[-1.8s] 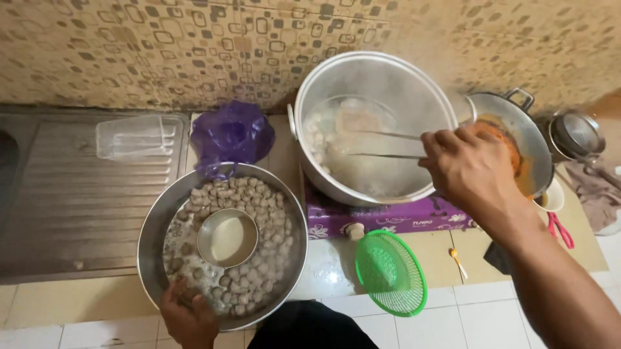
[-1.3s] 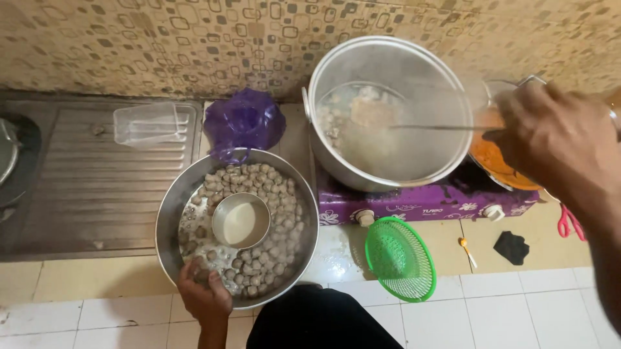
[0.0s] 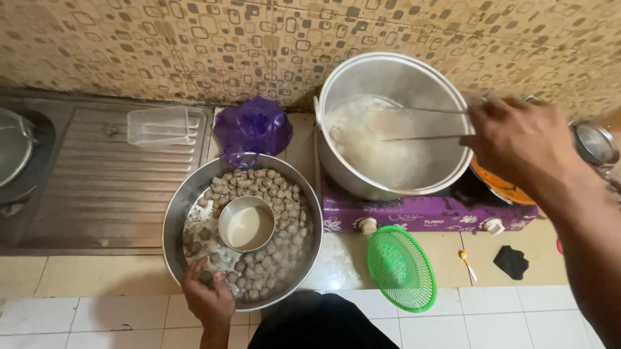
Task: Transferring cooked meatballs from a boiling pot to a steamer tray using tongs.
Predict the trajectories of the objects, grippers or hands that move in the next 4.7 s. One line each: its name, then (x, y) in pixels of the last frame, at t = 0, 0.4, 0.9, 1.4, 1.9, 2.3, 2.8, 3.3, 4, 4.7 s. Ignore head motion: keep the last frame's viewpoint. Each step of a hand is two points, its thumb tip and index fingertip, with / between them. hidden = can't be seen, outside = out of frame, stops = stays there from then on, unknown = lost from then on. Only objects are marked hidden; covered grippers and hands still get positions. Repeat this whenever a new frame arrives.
metal tongs: (432, 124) (450, 138) (355, 133) (405, 129) (351, 130) (412, 125) (322, 243) (400, 120) (392, 101) (327, 229)
right hand: (462, 128)/(482, 112) (487, 153)/(497, 128) (379, 119)/(386, 123) (433, 133)/(442, 115) (369, 122)/(379, 122) (442, 133)/(448, 119) (343, 250)/(346, 237) (430, 133)/(444, 127) (425, 102)/(432, 105) (356, 240)/(361, 220)

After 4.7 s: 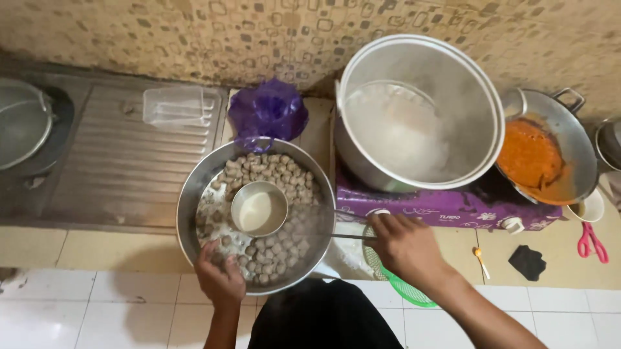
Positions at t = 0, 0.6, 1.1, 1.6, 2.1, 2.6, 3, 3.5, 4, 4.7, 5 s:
metal tongs: (342, 226) (507, 137) (419, 93) (415, 91) (358, 219) (350, 228) (489, 242) (515, 278) (536, 245) (372, 127) (393, 126)
small grey meatball: hidden hidden hidden (387, 91) (318, 211) hidden hidden hidden hidden hidden hidden
left hand: (229, 260)/(212, 245) (223, 264)/(208, 245) (225, 260)/(208, 244) (229, 258)/(209, 243) (227, 260)/(209, 245) (224, 262)/(208, 249) (338, 254)/(336, 245) (385, 224)/(371, 232) (392, 227)/(381, 227) (233, 254)/(231, 268) (232, 254)/(228, 266)
right hand: (370, 239)/(376, 218) (526, 157)/(557, 142) (446, 101)/(457, 103) (439, 89)/(453, 98) (392, 232)/(391, 218) (373, 255)/(387, 231) (500, 289)/(497, 272) (523, 322)/(515, 313) (532, 288)/(539, 272) (398, 127)/(407, 127) (424, 133)/(432, 131)

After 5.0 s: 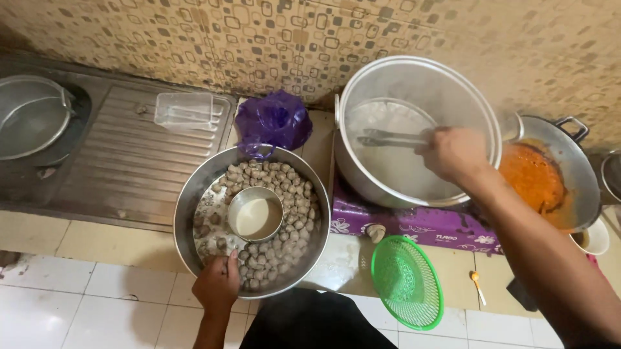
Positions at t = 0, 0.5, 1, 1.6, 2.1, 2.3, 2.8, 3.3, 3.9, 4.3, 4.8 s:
metal tongs: (396, 140) (518, 137) (482, 148) (384, 142) (405, 167) (353, 222) (419, 140) (398, 114) (414, 129) (323, 250) (410, 130)
small grey meatball: hidden hidden hidden hidden (364, 151) (316, 207) hidden hidden hidden hidden hidden
left hand: (232, 255)/(227, 267) (228, 252)/(224, 264) (228, 252)/(224, 262) (228, 250)/(225, 258) (225, 251)/(221, 253) (231, 236)/(206, 231) (214, 261)/(192, 251) (228, 249)/(199, 243) (219, 253)/(197, 242) (221, 257)/(201, 245) (215, 263)/(197, 247)
right hand: (426, 148)/(434, 146) (551, 160)/(564, 135) (508, 165)/(526, 152) (410, 140)/(417, 137) (441, 194)/(449, 173) (380, 238)/(384, 225) (458, 174)/(462, 148) (423, 112)/(428, 116) (452, 144)/(458, 132) (344, 258)/(343, 243) (442, 147)/(455, 137)

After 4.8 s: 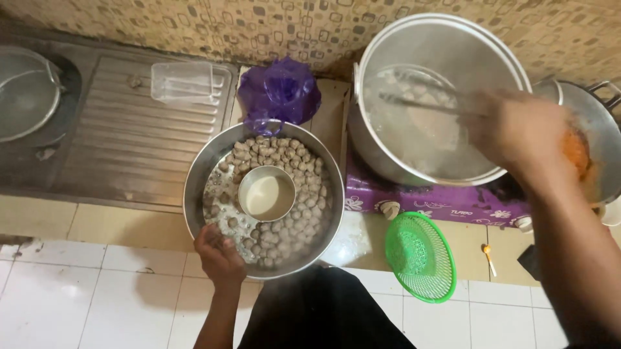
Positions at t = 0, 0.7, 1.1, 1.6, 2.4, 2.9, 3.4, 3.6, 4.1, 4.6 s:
metal tongs: (432, 99) (423, 97) (389, 209) (439, 148) (424, 84) (351, 223) (416, 87) (392, 91) (422, 97) (358, 217)
small grey meatball: hidden (389, 92) (343, 193) hidden hidden hidden hidden hidden hidden hidden
right hand: (467, 118)/(483, 105) (463, 116)/(461, 99) (425, 231)/(427, 216) (479, 185)/(484, 157) (467, 110)/(470, 99) (382, 238)/(380, 216) (442, 104)/(457, 100) (416, 97)/(435, 100) (465, 121)/(464, 109) (396, 235)/(398, 208)

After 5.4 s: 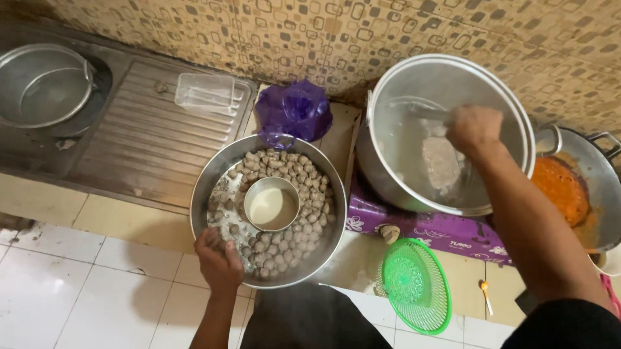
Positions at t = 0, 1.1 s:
metal tongs: (430, 114) (468, 118)
right hand: (456, 117)/(467, 132) (500, 141)/(518, 143)

